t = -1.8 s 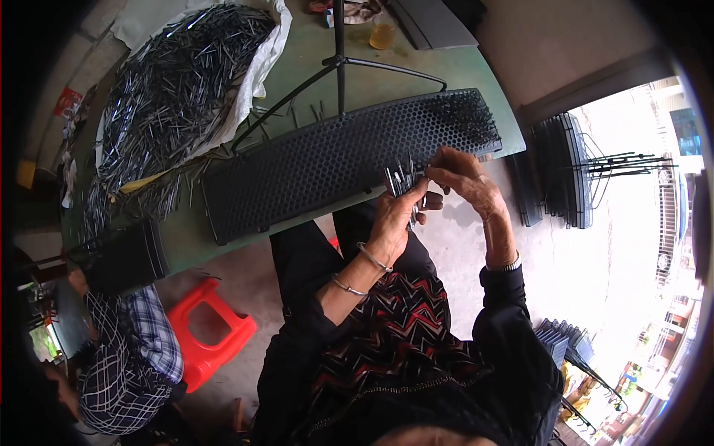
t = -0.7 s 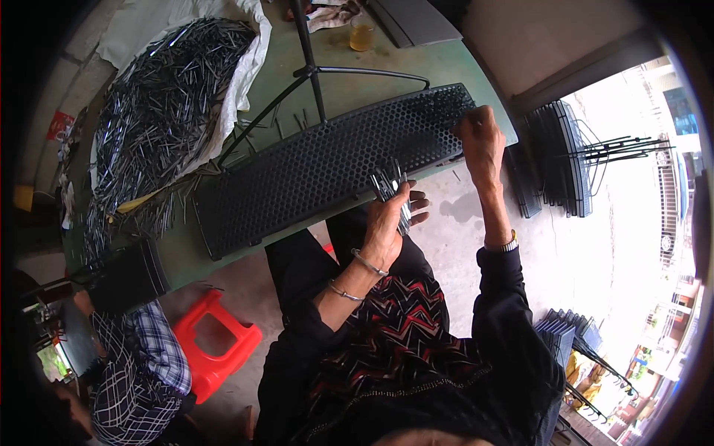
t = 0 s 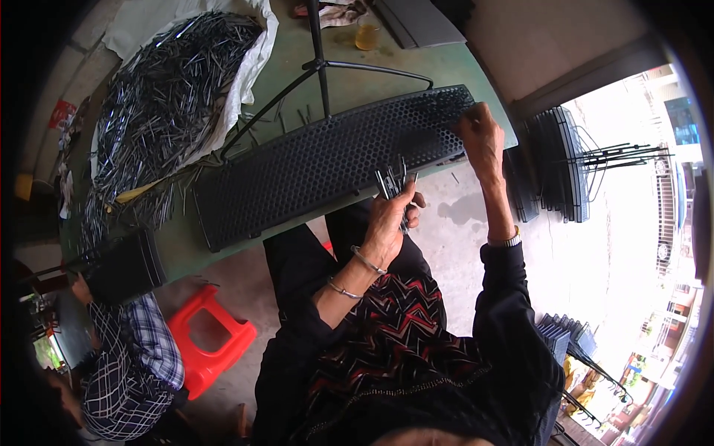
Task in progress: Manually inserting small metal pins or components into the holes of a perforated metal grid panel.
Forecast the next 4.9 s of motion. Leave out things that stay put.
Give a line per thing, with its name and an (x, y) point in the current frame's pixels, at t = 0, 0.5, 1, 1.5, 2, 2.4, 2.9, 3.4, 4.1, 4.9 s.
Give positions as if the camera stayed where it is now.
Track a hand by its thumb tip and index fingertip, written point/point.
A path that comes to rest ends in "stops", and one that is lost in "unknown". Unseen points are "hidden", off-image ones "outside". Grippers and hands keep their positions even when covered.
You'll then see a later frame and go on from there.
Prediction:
bundle of thin metal pins: (394, 188) (393, 186) (394, 188) (397, 188) (397, 191) (395, 192) (404, 196) (409, 197) (412, 191) (425, 195)
left hand: (412, 180)/(416, 188) (413, 178)/(417, 185) (418, 182)/(420, 184) (419, 183)/(424, 183) (422, 184)/(427, 187) (419, 185)/(423, 191) (426, 190)/(432, 193) (436, 197)/(438, 199) (437, 195)/(438, 199) (446, 200)/(447, 203)
right hand: (465, 115)/(468, 115) (458, 123)/(459, 118) (445, 165)/(444, 164) (469, 127)/(472, 124) (429, 169)/(430, 164) (447, 160)/(449, 160) (466, 135)/(471, 134) (444, 174)/(445, 173) (450, 166)/(447, 169) (468, 165)/(463, 167)

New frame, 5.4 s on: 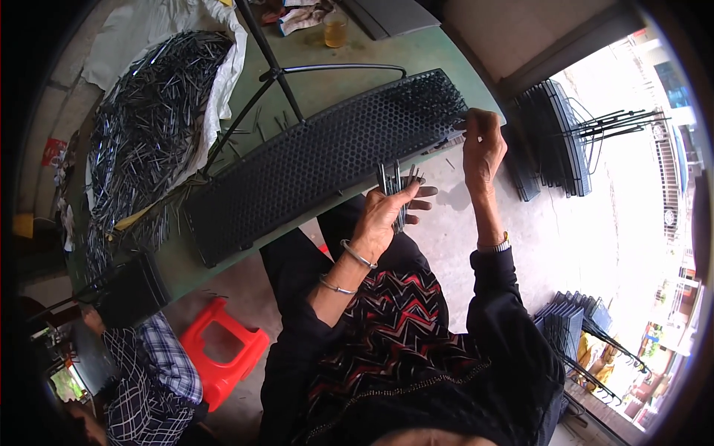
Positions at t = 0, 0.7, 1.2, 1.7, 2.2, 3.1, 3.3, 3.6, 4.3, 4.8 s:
bundle of thin metal pins: (396, 187) (392, 190) (392, 192) (389, 190) (387, 191) (377, 187) (377, 187) (378, 185) (373, 181) (361, 180)
left hand: (419, 183)/(421, 182) (412, 183)/(416, 182) (415, 184)/(418, 180) (410, 181)/(413, 179) (413, 182)/(413, 187) (393, 172)/(403, 176) (393, 176)/(399, 176) (392, 176)/(400, 175) (385, 173)/(396, 175) (380, 171)/(391, 175)
right hand: (471, 116)/(472, 115) (452, 124)/(454, 121) (432, 169)/(431, 168) (465, 119)/(465, 117) (416, 170)/(414, 165) (419, 91)/(416, 89) (412, 82)/(413, 80) (406, 82)/(405, 80) (392, 85)/(396, 81) (392, 102)/(395, 90)

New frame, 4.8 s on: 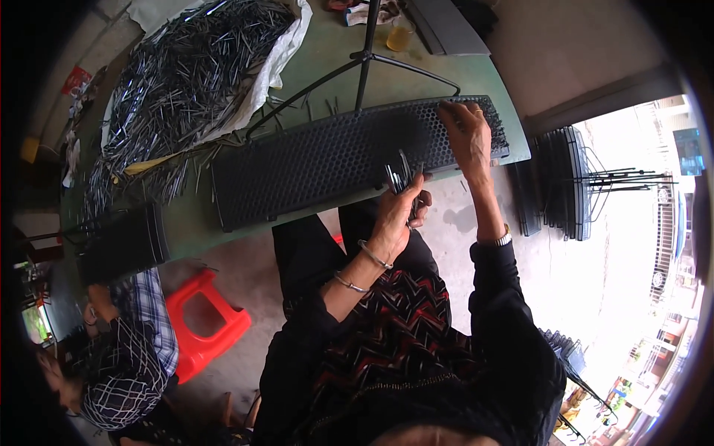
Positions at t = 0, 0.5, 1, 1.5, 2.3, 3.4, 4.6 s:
right hand: (443, 115)/(446, 105) (433, 174)/(430, 173) (433, 173)/(431, 173) (435, 171)/(435, 173) (438, 169)/(435, 172) (475, 122)/(473, 120) (455, 111)/(456, 107)

